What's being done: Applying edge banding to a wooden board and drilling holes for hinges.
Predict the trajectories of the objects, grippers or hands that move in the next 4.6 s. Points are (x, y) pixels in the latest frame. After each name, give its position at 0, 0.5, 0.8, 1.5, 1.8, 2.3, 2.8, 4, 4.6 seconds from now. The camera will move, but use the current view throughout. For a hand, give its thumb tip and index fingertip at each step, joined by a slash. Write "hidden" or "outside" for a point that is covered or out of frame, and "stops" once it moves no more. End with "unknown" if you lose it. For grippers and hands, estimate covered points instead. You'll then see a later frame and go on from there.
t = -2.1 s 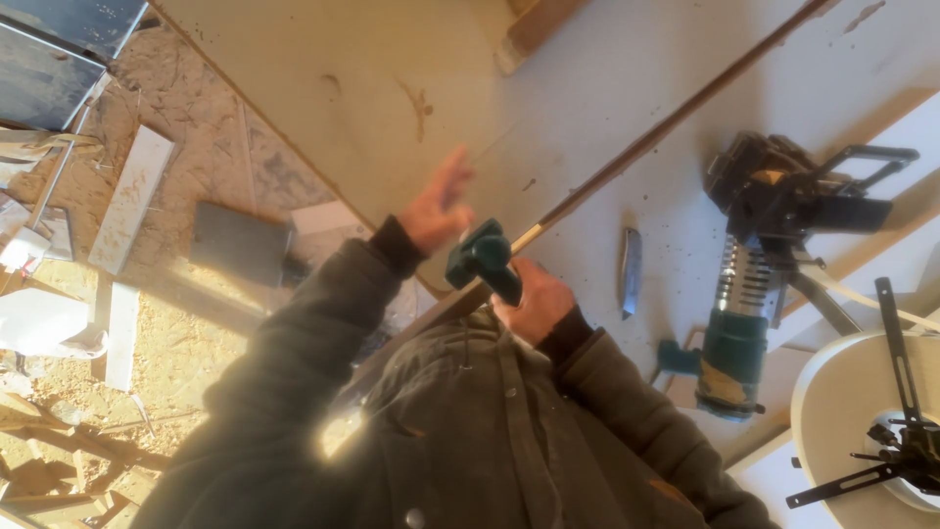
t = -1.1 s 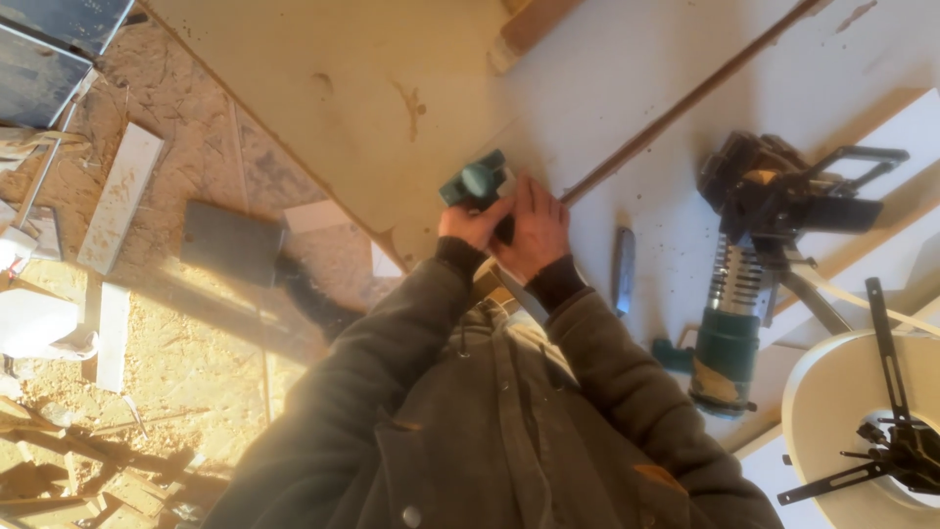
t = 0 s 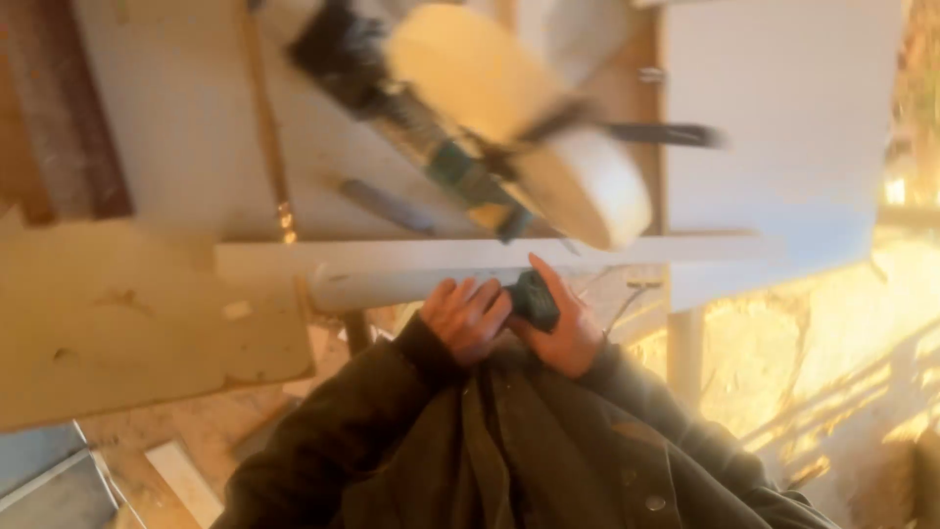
green edge banding end cutter: (532, 300) (762, 326) (824, 332) (809, 260) (800, 268) (781, 284) (806, 283) (766, 247) (766, 247)
long narrow white board: (492, 259) (490, 244) (467, 231) (472, 254) (465, 255) (464, 250) (452, 256) (475, 275) (342, 373)
left hand: (507, 317)/(499, 298) (656, 266)/(664, 224) (624, 264)/(632, 227) (646, 299)/(635, 264) (646, 298)/(634, 257) (642, 292)/(637, 253) (637, 297)/(631, 253) (602, 314)/(612, 286) (420, 371)/(415, 358)
right hand: (508, 326)/(530, 259) (807, 335)/(783, 315) (876, 346)/(852, 338) (870, 264)/(853, 248) (863, 270)/(847, 251) (823, 295)/(844, 265) (868, 283)/(861, 265) (662, 320)/(668, 283) (524, 330)/(509, 313)

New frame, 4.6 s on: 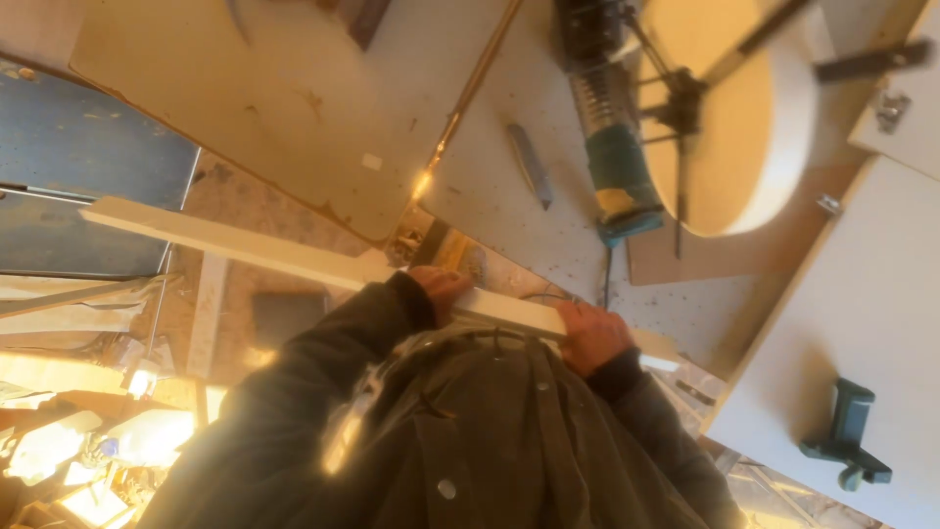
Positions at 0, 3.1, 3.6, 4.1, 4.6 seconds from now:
long narrow white board: (389, 282) hidden hidden hidden (408, 309)
grey utility knife: (530, 165) (736, 403) (707, 367) (614, 286) (423, 278)
right hand: (566, 334)/(564, 312) (706, 395)/(723, 381) (685, 369)/(698, 357) (600, 288)/(610, 276) (431, 285)/(438, 272)

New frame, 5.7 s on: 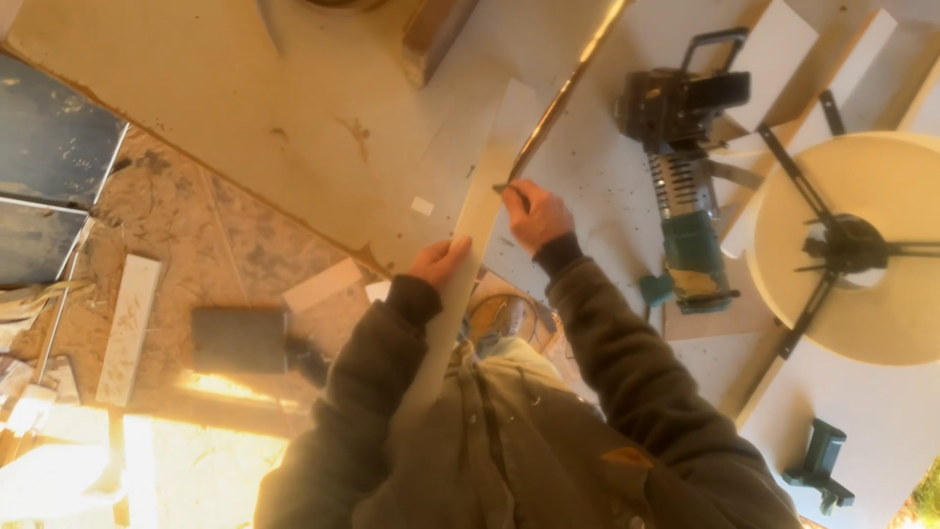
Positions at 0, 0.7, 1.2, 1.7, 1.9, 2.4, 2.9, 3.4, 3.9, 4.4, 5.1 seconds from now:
long narrow white board: (461, 272) (483, 217) (512, 189) (514, 179) (513, 184) (511, 196) (521, 181) (548, 175) (540, 190) (549, 215) (565, 242)
grey utility knife: (513, 195) (509, 228) (566, 170) (571, 119) (565, 120) (553, 150) (510, 268) (600, 87) (585, 110) (576, 204) (583, 301)
left hand: (464, 239)/(476, 257) (480, 175)/(485, 197) (441, 351)/(450, 337) (434, 363)/(445, 358) (433, 359)/(443, 358) (439, 359)/(449, 365) (443, 346)/(446, 355) (497, 292)/(501, 283) (474, 357)/(482, 371) (498, 351)/(506, 367) (522, 340)/(531, 361)
right hand: (507, 192)/(506, 190) (483, 230)/(493, 248) (542, 126)/(546, 150) (579, 109)/(581, 125) (570, 109)/(574, 122) (558, 143)/(559, 155) (513, 259)/(513, 262) (608, 67)/(607, 81) (589, 95)/(592, 107) (580, 197)/(579, 204) (590, 291)/(588, 293)

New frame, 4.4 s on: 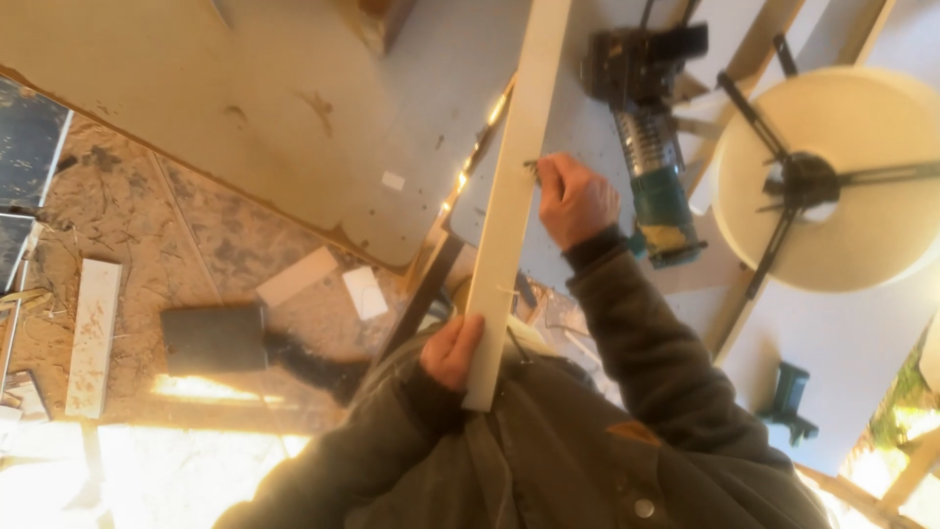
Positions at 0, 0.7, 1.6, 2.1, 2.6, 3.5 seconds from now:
long narrow white board: (515, 184) (533, 210) (555, 235) (557, 215) (571, 174) (579, 195)
grey utility knife: (540, 170) (553, 265) (617, 382) (561, 334) (586, 290) (598, 324)
left hand: (475, 322)/(484, 337) (498, 310)/(508, 330) (537, 324)/(536, 334) (543, 387)/(533, 354) (522, 386)/(540, 355) (622, 124)/(620, 43)
right hand: (544, 163)/(544, 171) (559, 254)/(558, 257) (600, 375)/(595, 374) (535, 341)/(535, 304) (558, 297)/(538, 280) (554, 358)/(548, 327)

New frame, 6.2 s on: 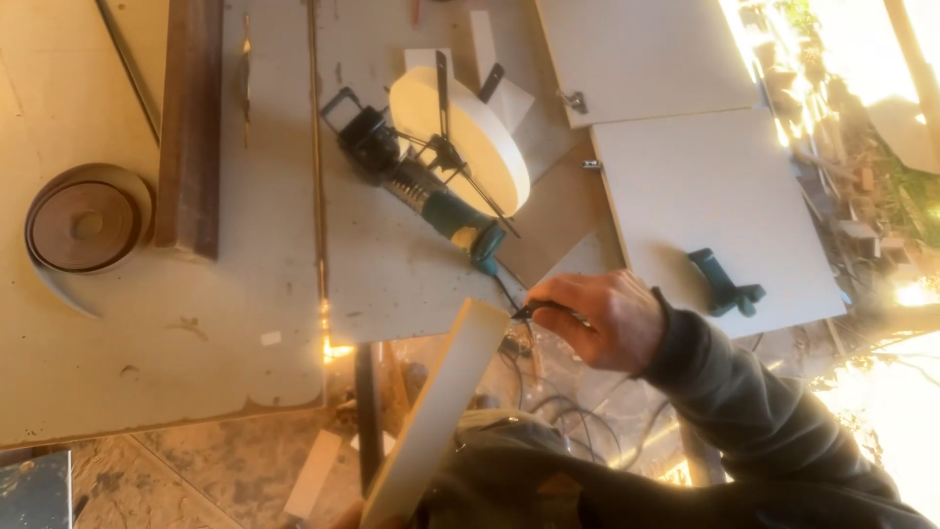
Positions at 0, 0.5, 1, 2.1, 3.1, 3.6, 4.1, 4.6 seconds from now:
long narrow white board: hidden hidden (422, 424) (314, 363) (343, 363) (335, 359) (336, 350) (331, 297)
grey utility knife: (543, 309) (546, 313) (487, 292) (320, 265) (311, 229) (319, 251) (332, 336) (315, 191)
right hand: (539, 316)/(535, 306) (541, 325)/(536, 311) (484, 301)/(481, 297) (318, 265)/(322, 275) (303, 224)/(312, 227) (313, 252)/(321, 255) (322, 334)/(329, 333) (306, 190)/(319, 193)

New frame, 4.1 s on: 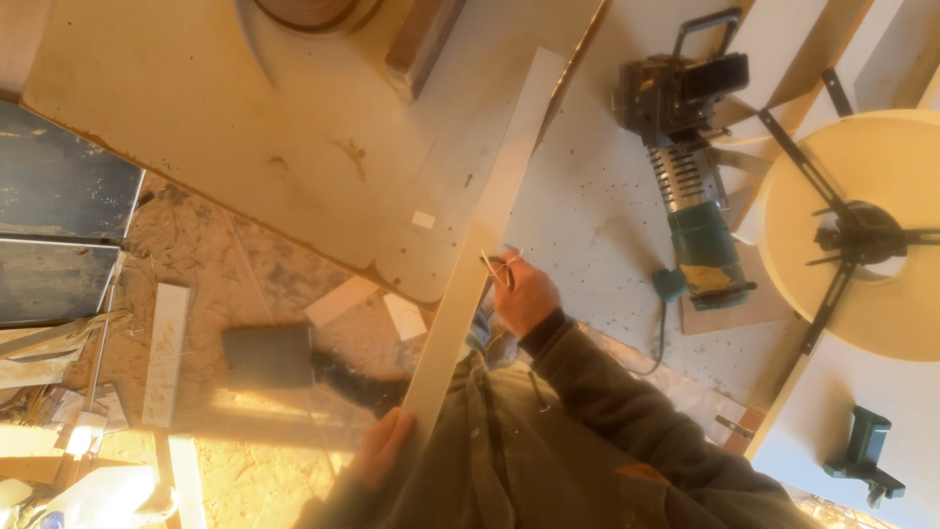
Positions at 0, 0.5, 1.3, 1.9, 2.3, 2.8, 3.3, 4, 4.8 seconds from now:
long narrow white board: (473, 264) (499, 209) (503, 213) (512, 212) (530, 193) (535, 209) (545, 231) (546, 217) (544, 233)
grey utility knife: (499, 270) (574, 91) (555, 141) (528, 245) (573, 138) (568, 205) (554, 350) (594, 358) (640, 276)
left hand: (400, 424)/(405, 414) (456, 285)/(465, 265) (412, 420)/(423, 414) (422, 428)/(432, 399) (473, 354)/(498, 362) (485, 340)/(515, 359) (505, 320)/(524, 342) (529, 356)/(522, 352) (520, 409)/(534, 380)
right hand: (494, 264)/(496, 262) (568, 86)/(574, 95) (550, 137)/(554, 139) (524, 241)/(525, 243) (568, 138)/(565, 147) (561, 203)/(562, 206) (546, 342)/(546, 337) (582, 360)/(577, 363) (587, 301)/(583, 281)

